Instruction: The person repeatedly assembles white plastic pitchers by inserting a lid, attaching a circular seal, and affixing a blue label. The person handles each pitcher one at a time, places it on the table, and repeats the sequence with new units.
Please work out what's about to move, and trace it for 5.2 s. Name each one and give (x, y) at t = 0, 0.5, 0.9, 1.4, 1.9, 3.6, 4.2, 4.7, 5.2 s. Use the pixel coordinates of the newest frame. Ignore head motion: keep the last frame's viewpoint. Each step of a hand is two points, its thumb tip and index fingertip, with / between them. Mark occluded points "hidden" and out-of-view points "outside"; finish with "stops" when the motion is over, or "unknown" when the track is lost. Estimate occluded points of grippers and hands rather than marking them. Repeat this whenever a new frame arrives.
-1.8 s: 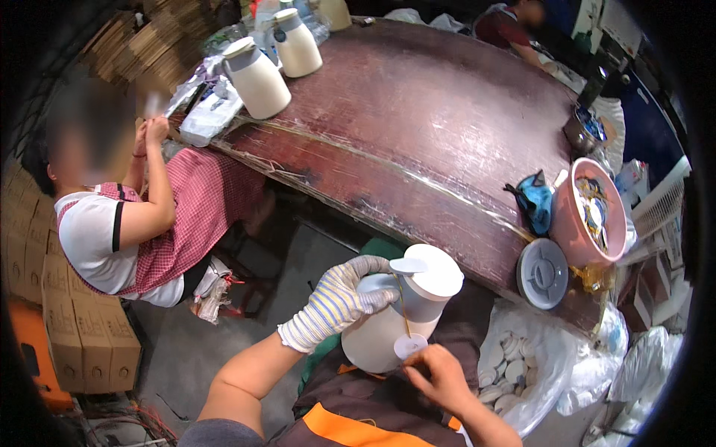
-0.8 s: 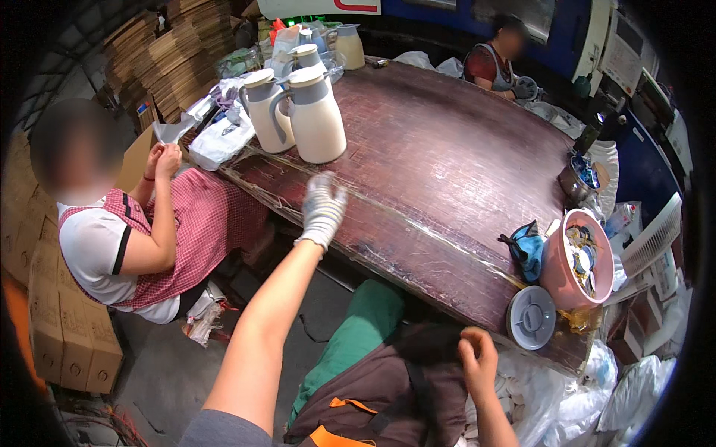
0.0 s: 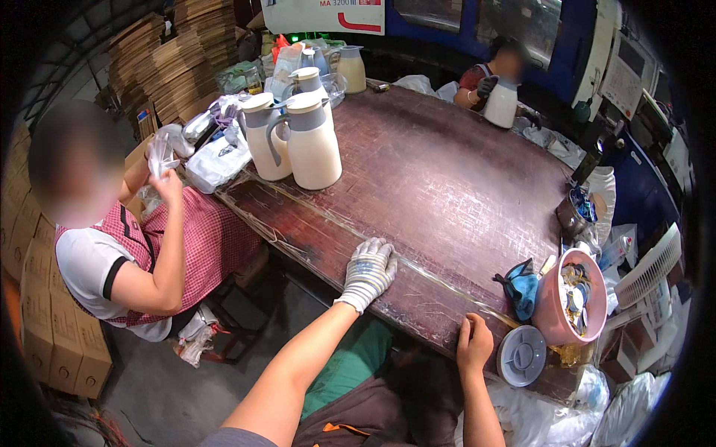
white pitcher with grey handle: (501, 104) (501, 104) (501, 104) (501, 104) (459, 301) (464, 410) (428, 404) (424, 385) (422, 389)
white pitcher lid with lever: hidden hidden hidden hidden hidden (476, 416) (439, 420) (469, 396) (458, 393)
left hand: (395, 259)/(390, 248) (391, 259)/(388, 248) (391, 263)/(390, 253) (391, 267)/(392, 261) (384, 249)/(387, 248) (424, 440)/(429, 422) (407, 400)/(419, 383) (430, 406)/(432, 389) (420, 390)/(431, 373)
right hand: (466, 322)/(470, 316) (465, 321)/(470, 315) (512, 268)/(517, 260) (534, 186)/(542, 176) (536, 296)/(532, 279) (494, 414)/(491, 396) (417, 438)/(427, 419) (441, 412)/(465, 380) (442, 418)/(471, 374)

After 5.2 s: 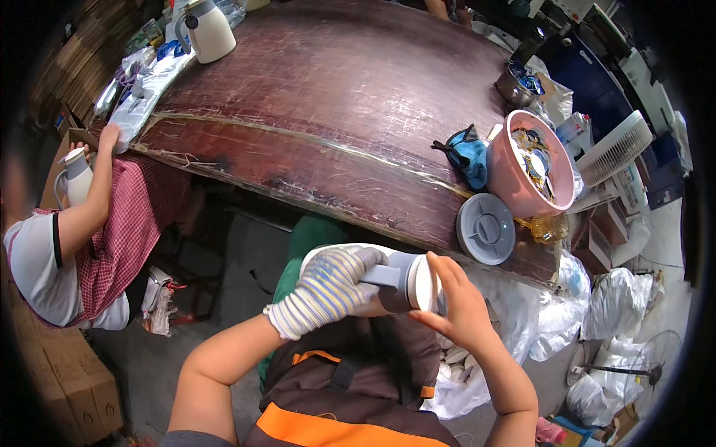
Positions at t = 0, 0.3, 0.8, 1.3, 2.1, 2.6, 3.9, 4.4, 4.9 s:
white pitcher with grey handle: (367, 279) (361, 284) (338, 346) (391, 300) (369, 271) (373, 275) (377, 278) (362, 296) (237, 138)
white pitcher lid with lever: (423, 283) (416, 278) (446, 372) (466, 269) (391, 214) (403, 222) (402, 223) (388, 246) (207, 82)
round tag on gold string: hidden hidden hidden hidden (397, 268) (361, 261) (428, 260) (387, 331) (234, 131)
left hand: (374, 284)/(383, 261) (359, 282)/(374, 259) (359, 327)/(378, 314) (388, 329)/(388, 318) (355, 270)/(364, 267) (347, 261)/(346, 254) (375, 284)/(364, 249) (342, 298)/(345, 290) (220, 155)/(219, 147)
right hand: (414, 317)/(433, 256) (426, 342)/(433, 279) (405, 400)/(388, 366) (510, 229)/(522, 200) (423, 268)/(413, 264) (420, 277)/(408, 274) (432, 248)/(439, 223) (392, 322)/(384, 311) (381, 332)/(377, 321)

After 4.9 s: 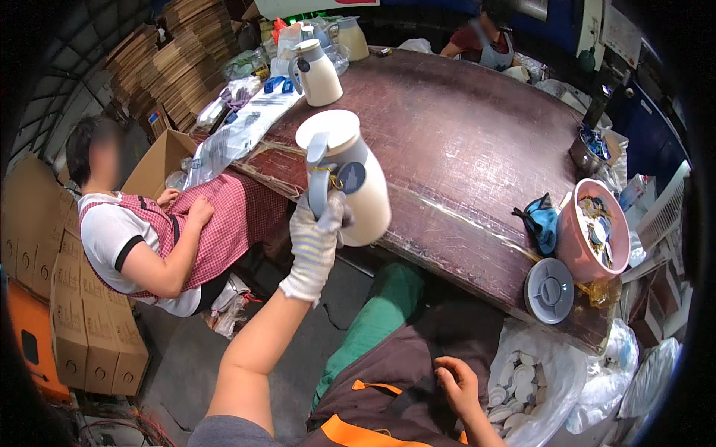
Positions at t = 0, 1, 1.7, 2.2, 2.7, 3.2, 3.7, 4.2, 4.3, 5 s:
white pitcher with grey handle: (350, 184) (298, 105) stops
white pitcher lid with lever: (328, 131) (281, 70) stops
round tag on gold string: (350, 178) (291, 90) stops
left hand: (338, 195)/(336, 189) (409, 212)/(402, 196) stops
right hand: (439, 372)/(438, 363) (446, 351)/(441, 347) (483, 337)/(468, 343) (479, 338)/(465, 344) (480, 338)/(466, 344) (485, 336)/(469, 344) (485, 337)/(471, 344) (486, 336)/(473, 344) (488, 335)/(475, 344) (491, 331)/(476, 340)

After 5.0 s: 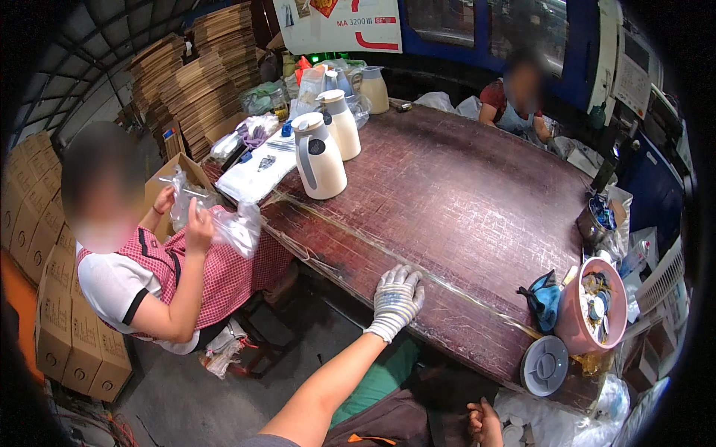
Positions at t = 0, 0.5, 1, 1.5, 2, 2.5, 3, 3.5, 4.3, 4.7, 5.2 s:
white pitcher with grey handle: hidden hidden hidden hidden (545, 133) (545, 133) (545, 133) (545, 133) (485, 211) (497, 316) (533, 399)
left hand: (421, 287)/(418, 275) (420, 287)/(417, 276) (420, 287)/(417, 276) (420, 287)/(417, 275) (420, 287)/(417, 275) (419, 288)/(417, 276) (419, 287)/(416, 275) (418, 288)/(416, 275) (423, 291)/(423, 279) (441, 309)/(434, 291) (440, 380)/(444, 363)
right hand: (484, 398)/(469, 405) (484, 398)/(469, 405) (487, 399)/(469, 409) (486, 399)/(470, 407) (485, 399)/(468, 408) (484, 400)/(467, 408) (482, 400)/(466, 409) (470, 400)/(458, 407) (488, 243)/(492, 242) (435, 392)/(440, 375) outside

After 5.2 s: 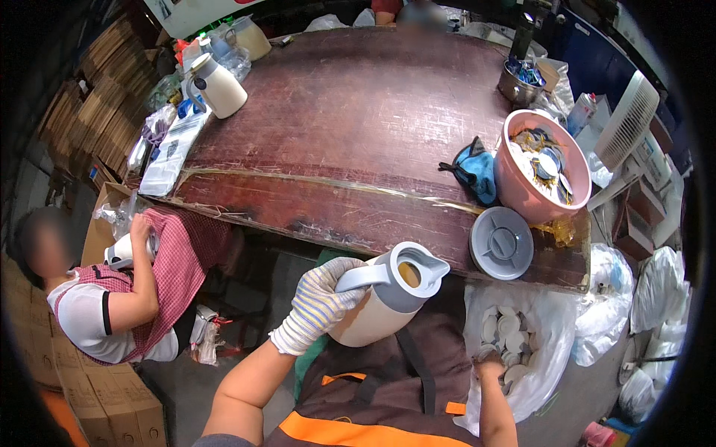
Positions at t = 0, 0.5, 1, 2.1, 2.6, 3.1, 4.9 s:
white pitcher with grey handle: (380, 299) (389, 319) (345, 347) (278, 312) (309, 340) (287, 324) (307, 281)
white pitcher lid with lever: hidden hidden (495, 332) (443, 315) (383, 359) (444, 299) (409, 246)
left hand: (365, 289)/(364, 269) (367, 296)/(367, 278) (371, 325)/(375, 302) (392, 355)/(398, 326) (420, 288)/(423, 273) (402, 353)/(404, 326) (383, 302)/(393, 298)
right hand: (474, 360)/(494, 350) (484, 379)/(496, 370) (501, 339)/(504, 324) (422, 327)/(443, 284) (387, 387)/(363, 374) (427, 304)/(439, 271) (436, 301)/(434, 298)

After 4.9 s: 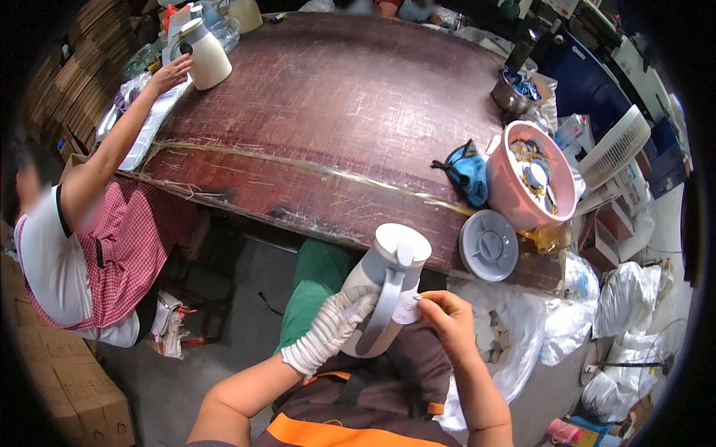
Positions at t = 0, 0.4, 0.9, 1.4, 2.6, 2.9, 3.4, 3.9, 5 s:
white pitcher with grey handle: (380, 294) (379, 298) (376, 297) (364, 314) (341, 310) (335, 314) (336, 313) (334, 311) (200, 158)
white pitcher lid with lever: (403, 242) (408, 245) (406, 245) (390, 259) (333, 253) (329, 256) (331, 253) (323, 249) (169, 113)
round tag on gold string: (406, 307) (362, 285) (392, 296) (399, 321) (343, 340) (363, 321) (355, 323) (338, 346) (189, 152)
left hand: (374, 300)/(382, 295) (352, 274)/(356, 276) (369, 307)/(372, 280) (347, 311)/(343, 284) (312, 286)/(307, 274) (314, 302)/(312, 288) (314, 302)/(311, 290) (297, 280)/(293, 272) (167, 144)/(154, 143)
right hand: (427, 299)/(424, 296) (456, 301)/(442, 291) (396, 311)/(406, 276) (411, 322)/(411, 308) (349, 347)/(344, 345) (375, 324)/(369, 317) (370, 328)/(367, 319) (349, 353)/(342, 355) (393, 337)/(388, 329)

